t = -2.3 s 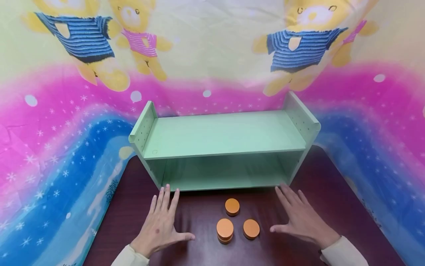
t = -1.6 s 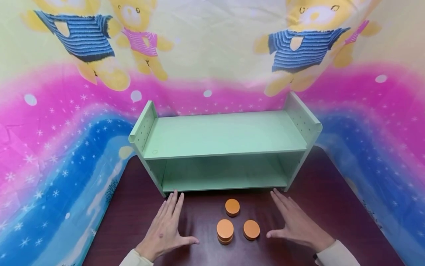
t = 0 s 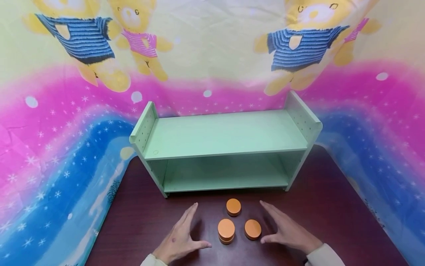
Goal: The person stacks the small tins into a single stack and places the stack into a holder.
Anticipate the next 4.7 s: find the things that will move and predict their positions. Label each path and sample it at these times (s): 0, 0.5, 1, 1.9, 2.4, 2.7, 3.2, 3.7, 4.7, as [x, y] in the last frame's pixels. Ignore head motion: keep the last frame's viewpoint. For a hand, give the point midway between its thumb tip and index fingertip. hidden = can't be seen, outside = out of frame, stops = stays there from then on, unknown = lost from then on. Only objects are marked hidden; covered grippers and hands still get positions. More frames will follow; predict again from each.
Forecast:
left hand: [206, 222] [210, 225] [214, 228] [222, 230] [226, 230] stops
right hand: [262, 220] [260, 222] [258, 224] [256, 227] [254, 227] stops

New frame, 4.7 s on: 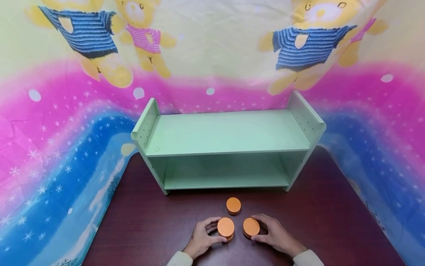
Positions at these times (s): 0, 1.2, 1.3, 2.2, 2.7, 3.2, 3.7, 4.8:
small round orange tin: [251, 228] [249, 225] [248, 225] [245, 222] [242, 222] [238, 222] [234, 222] [226, 223]
right hand: [251, 227] [249, 225] [248, 225] [245, 222] [242, 222] [238, 222] [234, 222] [227, 223]

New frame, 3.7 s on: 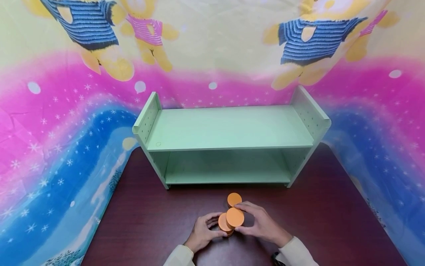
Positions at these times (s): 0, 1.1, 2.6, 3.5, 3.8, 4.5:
small round orange tin: [235, 218] [227, 219] stops

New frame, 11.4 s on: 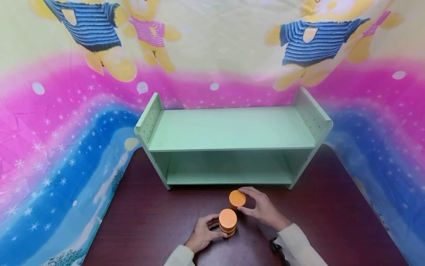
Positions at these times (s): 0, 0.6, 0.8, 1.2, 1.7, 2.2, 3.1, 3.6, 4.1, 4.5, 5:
small round orange tin: [237, 199] [237, 199] [237, 199] [237, 199] [237, 201] [235, 205] [232, 211] [230, 213] stops
right hand: [240, 200] [240, 200] [240, 201] [240, 200] [240, 202] [238, 205] [235, 212] [233, 215] stops

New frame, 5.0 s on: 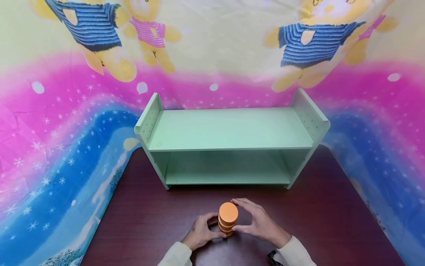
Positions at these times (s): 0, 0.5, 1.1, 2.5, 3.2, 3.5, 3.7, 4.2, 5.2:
pair of stacked orange tins: [226, 232] [226, 232] [226, 232] [227, 232] [227, 230] [227, 228] [227, 226] [227, 222] [227, 213]
small round orange tin: [227, 225] [227, 225] [227, 225] [228, 225] [228, 223] [228, 221] [229, 218] [229, 214] [229, 206]
small round orange tin: [228, 214] [228, 213] [228, 213] [228, 214] [228, 211] [229, 208] [229, 206] [229, 200] [229, 188]
left hand: [227, 227] [226, 228] [226, 229] [227, 230] [227, 228] [227, 226] [227, 223] [227, 220] [227, 212]
right hand: [233, 215] [236, 218] [236, 224] [228, 229] [229, 227] [229, 224] [229, 222] [229, 218] [229, 210]

